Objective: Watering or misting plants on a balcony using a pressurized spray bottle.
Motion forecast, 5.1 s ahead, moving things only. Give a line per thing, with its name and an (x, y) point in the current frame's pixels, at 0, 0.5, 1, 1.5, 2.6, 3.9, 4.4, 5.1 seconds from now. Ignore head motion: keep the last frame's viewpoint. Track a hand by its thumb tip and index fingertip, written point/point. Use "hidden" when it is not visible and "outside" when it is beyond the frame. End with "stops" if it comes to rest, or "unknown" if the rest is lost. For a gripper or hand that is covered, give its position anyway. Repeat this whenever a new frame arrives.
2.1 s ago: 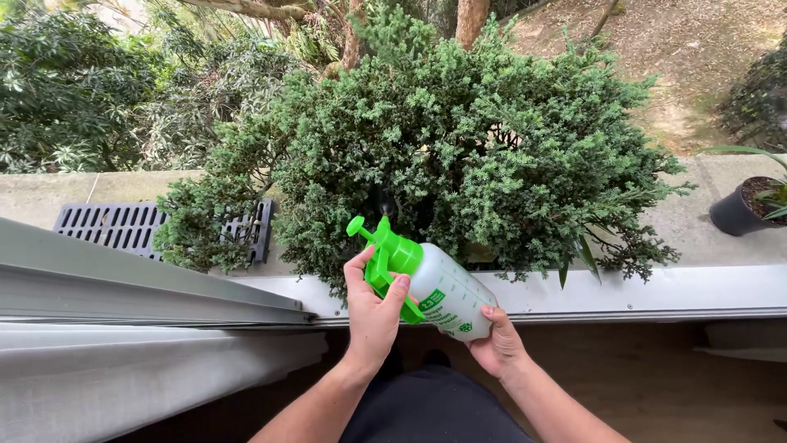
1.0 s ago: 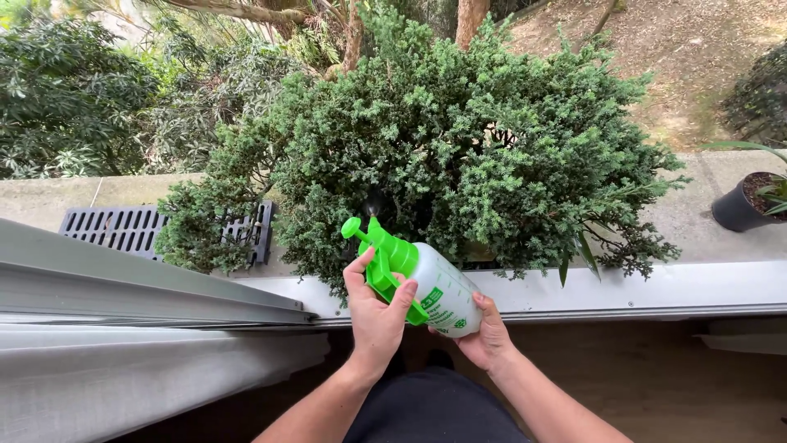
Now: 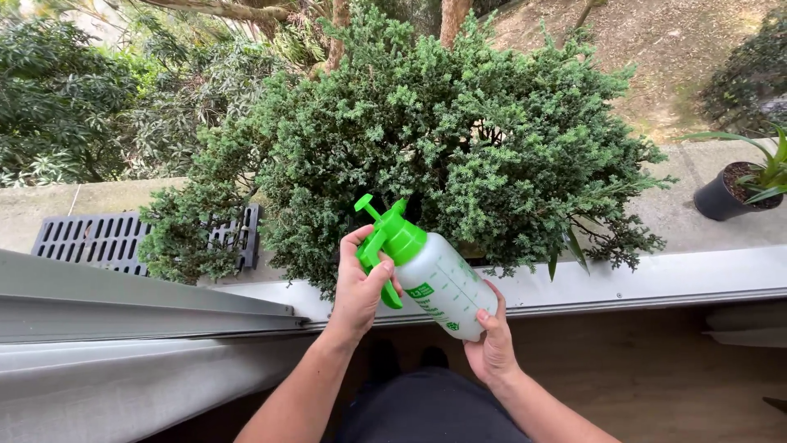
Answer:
green and white pump spray bottle: (432, 272) (397, 282) (446, 305) (681, 351) outside (762, 188) (764, 191) (749, 195)
left hand: (389, 263)/(374, 232) (376, 276)/(356, 231) (417, 338)/(419, 272) (679, 363)/(689, 310) outside/(771, 196) (719, 192)/(707, 189) (721, 194)/(710, 190) (712, 195)/(704, 193)
right hand: (482, 314)/(485, 282) (438, 301)/(415, 285) (445, 361)/(446, 265) (652, 399)/(660, 305) (772, 239)/(786, 190) (772, 137)/(766, 139) (768, 133)/(763, 135) (746, 149)/(746, 149)

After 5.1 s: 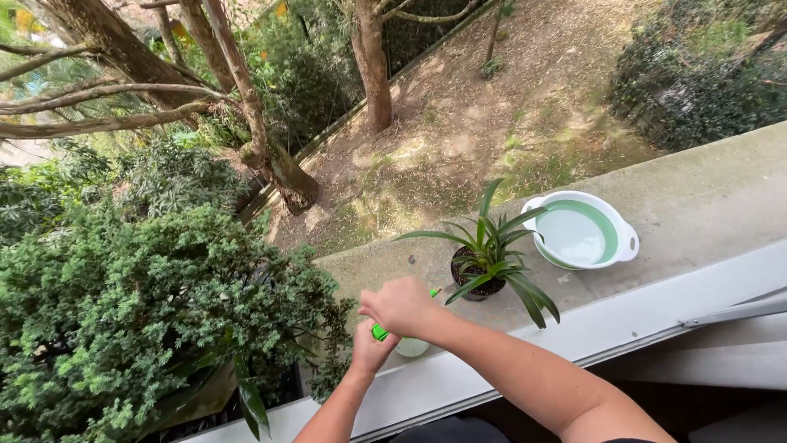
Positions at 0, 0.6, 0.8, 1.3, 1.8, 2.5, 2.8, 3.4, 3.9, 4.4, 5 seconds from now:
green and white pump spray bottle: (408, 341) (407, 339) (407, 332) (407, 332) (406, 333) (406, 337) (407, 337) (406, 341) (406, 323) (373, 297) (346, 292)
left hand: (401, 331)/(398, 327) (404, 330)/(399, 327) (406, 335)/(398, 333) (406, 333)/(399, 330) (405, 332)/(397, 329) (405, 327)/(398, 326) (406, 327)/(402, 318) (406, 329)/(400, 326) (415, 325)/(412, 327) (401, 313)/(400, 315) (354, 326)/(326, 307)
right hand: (361, 313)/(374, 305) (363, 313)/(374, 307) (358, 289)/(368, 282) (355, 283)/(367, 277) (355, 287)/(369, 280) (366, 311)/(378, 303) (362, 302)/(373, 295) (369, 310)/(381, 306) (424, 330)/(430, 308) (394, 319)/(390, 275) (353, 277)/(352, 261)

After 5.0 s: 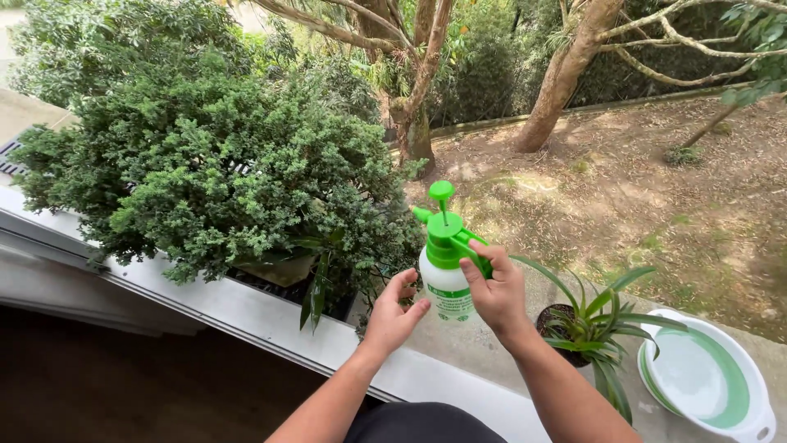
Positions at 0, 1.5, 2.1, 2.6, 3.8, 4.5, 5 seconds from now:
green and white pump spray bottle: (449, 271) (428, 281) (444, 268) (434, 321) (499, 332) (483, 350) (434, 328)
left hand: (428, 302)/(414, 271) (401, 312)/(392, 300) (418, 299)/(402, 284) (406, 362)/(392, 338) (445, 375)/(427, 346) (365, 341)/(362, 322) (330, 339)/(329, 322)
right hand: (463, 262)/(470, 249) (480, 233)/(482, 235) (502, 225)/(504, 228) (484, 275)/(492, 277) (496, 316)/(500, 303) (477, 335)/(483, 319) (436, 311)/(439, 306)

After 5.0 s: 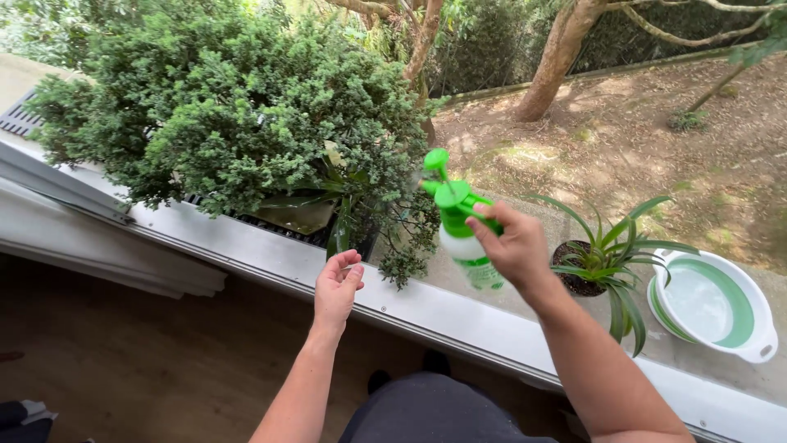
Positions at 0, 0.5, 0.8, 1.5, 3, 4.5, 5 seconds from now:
green and white pump spray bottle: (467, 240) (459, 225) (452, 172) (362, 46) outside outside (338, 6)
left hand: (359, 266)/(356, 253) (352, 243)/(343, 226) (340, 213)/(324, 188) (218, 72)/(210, 34) (190, 32)/(186, 4) (180, 39)/(175, 15) (179, 45)/(174, 20)
right hand: (469, 223)/(471, 221) (450, 197)/(455, 191) (443, 141)/(449, 131) outside outside outside outside

